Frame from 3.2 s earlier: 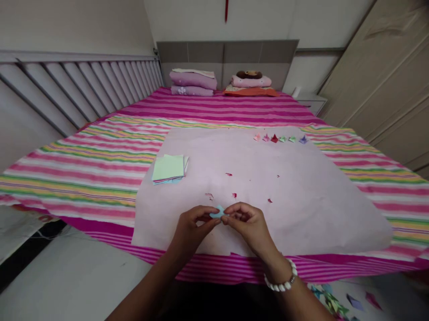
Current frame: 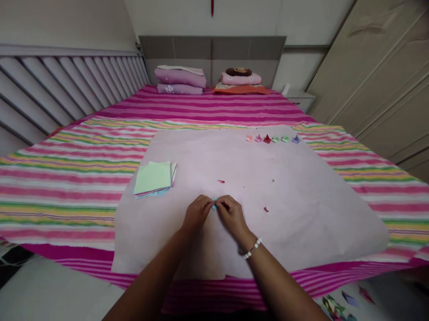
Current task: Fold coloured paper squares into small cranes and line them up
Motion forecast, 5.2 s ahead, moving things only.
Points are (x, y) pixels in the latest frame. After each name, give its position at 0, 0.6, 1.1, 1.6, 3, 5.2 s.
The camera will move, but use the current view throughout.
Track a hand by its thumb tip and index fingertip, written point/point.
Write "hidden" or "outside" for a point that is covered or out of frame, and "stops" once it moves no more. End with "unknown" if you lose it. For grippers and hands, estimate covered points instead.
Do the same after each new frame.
light blue paper crane: (214, 204) (214, 204) (214, 205) (215, 205) (216, 203) (241, 138)
right hand: (219, 203)/(215, 205) (220, 204)/(218, 206) (222, 206)/(219, 206) (223, 207)/(220, 206) (225, 209)/(215, 207) (238, 142)/(240, 140)

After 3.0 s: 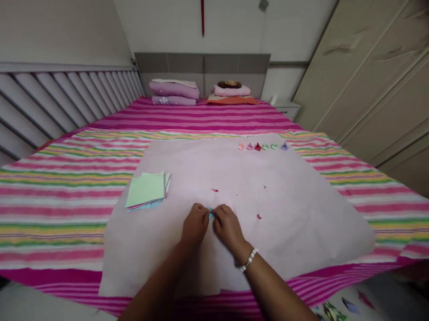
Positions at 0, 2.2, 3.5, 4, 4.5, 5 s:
light blue paper crane: (210, 213) (234, 147) stops
light green paper square: (146, 189) (146, 189) (146, 189) (148, 186) (147, 184) (134, 187)
left hand: (207, 213)/(211, 214) (203, 221)/(210, 219) (156, 201)/(155, 191) (155, 199)/(153, 192) (151, 195)/(153, 193) (117, 192)/(121, 193)
right hand: (219, 219)/(210, 217) (231, 151)/(233, 149) (203, 212)/(198, 212) stops

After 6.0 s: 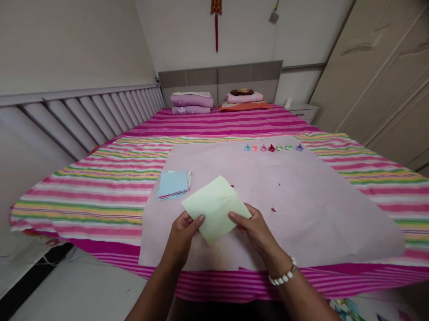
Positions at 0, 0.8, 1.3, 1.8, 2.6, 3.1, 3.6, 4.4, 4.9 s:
light green paper square: (216, 209) (225, 236) (215, 226) (213, 219) (214, 217) (209, 217) (207, 216) (204, 212) (208, 213)
left hand: (205, 215)/(205, 206) (203, 231)/(202, 213) (202, 236)/(204, 224) (202, 234)/(204, 224) (202, 217)/(190, 200) (215, 220)/(220, 218) (212, 217)/(218, 218) (209, 219)/(214, 218) (216, 227)/(218, 221)
right hand: (229, 212)/(230, 212) (241, 219)/(243, 225) (238, 224)/(238, 206) (236, 227)/(232, 223) (230, 218)/(231, 214) (220, 225)/(224, 227) (221, 227)/(221, 212) (222, 229)/(222, 232) (222, 223)/(228, 230)

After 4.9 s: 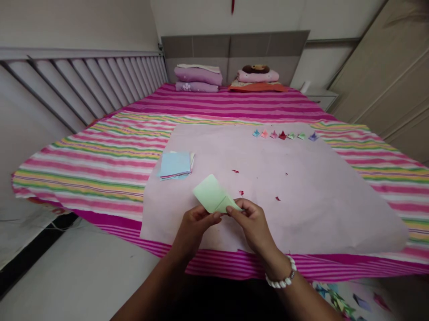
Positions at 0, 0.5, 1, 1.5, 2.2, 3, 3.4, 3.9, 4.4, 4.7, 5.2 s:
light green paper square: (214, 196) (213, 196) (213, 197) (214, 199) (226, 218) (224, 213) (222, 215) (221, 221) (223, 205) stops
left hand: (220, 211)/(222, 205) (218, 208)/(219, 206) (216, 208)/(218, 207) (217, 209)/(218, 210) (218, 218)/(211, 214) (214, 214)/(217, 207) (211, 211)/(215, 208) (212, 213)/(215, 211) (208, 219)/(216, 215) (216, 230)/(227, 225) (222, 218)/(217, 210)
right hand: (227, 207)/(231, 214) (224, 207)/(229, 214) (222, 209)/(231, 198) (218, 213)/(227, 192) (226, 205)/(226, 202) (231, 206)/(230, 198) (229, 213)/(226, 196) (229, 211)/(225, 210) (231, 211)/(232, 209) (222, 216)/(226, 214) (220, 215)/(226, 221)

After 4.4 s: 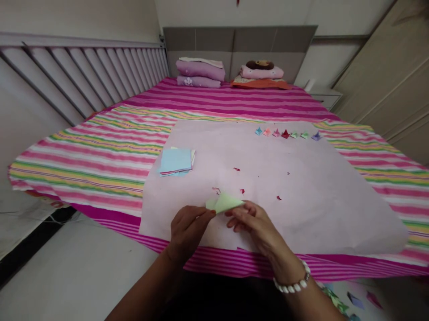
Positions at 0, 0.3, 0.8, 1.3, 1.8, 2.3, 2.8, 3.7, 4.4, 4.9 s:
light green paper square: (225, 203) (222, 203) (225, 203) (222, 205) (224, 204) (225, 202) (225, 200) (224, 200) (231, 214) (223, 217)
left hand: (209, 217)/(218, 214) (217, 228)/(228, 224) (223, 216)/(218, 208) (217, 216)/(214, 216) (221, 220)/(218, 216) (222, 217)/(220, 217) (221, 212)/(218, 212) (219, 212)/(212, 207) (221, 214)/(220, 212) (220, 213)/(225, 220)
right hand: (233, 209)/(234, 207) (224, 214)/(227, 212) (222, 214)/(227, 219) (235, 214)/(237, 211) (238, 205)/(240, 209) (238, 203)/(241, 208) (236, 203)/(243, 205) (247, 194)/(242, 202) (229, 208)/(235, 214) (234, 202)/(229, 213)

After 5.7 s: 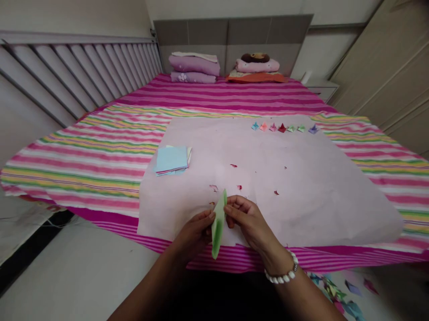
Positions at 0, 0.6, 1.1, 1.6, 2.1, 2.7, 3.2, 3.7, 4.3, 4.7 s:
light green paper square: (219, 223) (220, 223) (218, 213) (217, 214) (216, 215) (219, 214) (220, 212) (219, 217) (222, 216) (216, 207)
left hand: (217, 214)/(216, 224) (219, 212)/(218, 223) (217, 207)/(219, 213) (217, 208)/(217, 214) (217, 208)/(217, 214) (218, 207)/(219, 216) (220, 211)/(221, 216) (217, 210)/(221, 214) (220, 211)/(222, 214) (223, 214)/(221, 205)
right hand: (223, 206)/(223, 204) (225, 206)/(223, 202) (217, 220)/(218, 198) (215, 218)/(216, 199) (217, 213)/(214, 201) (218, 213)/(215, 201) (217, 214)/(216, 205) (219, 212)/(214, 203) (219, 212)/(217, 201) (222, 212)/(214, 209)

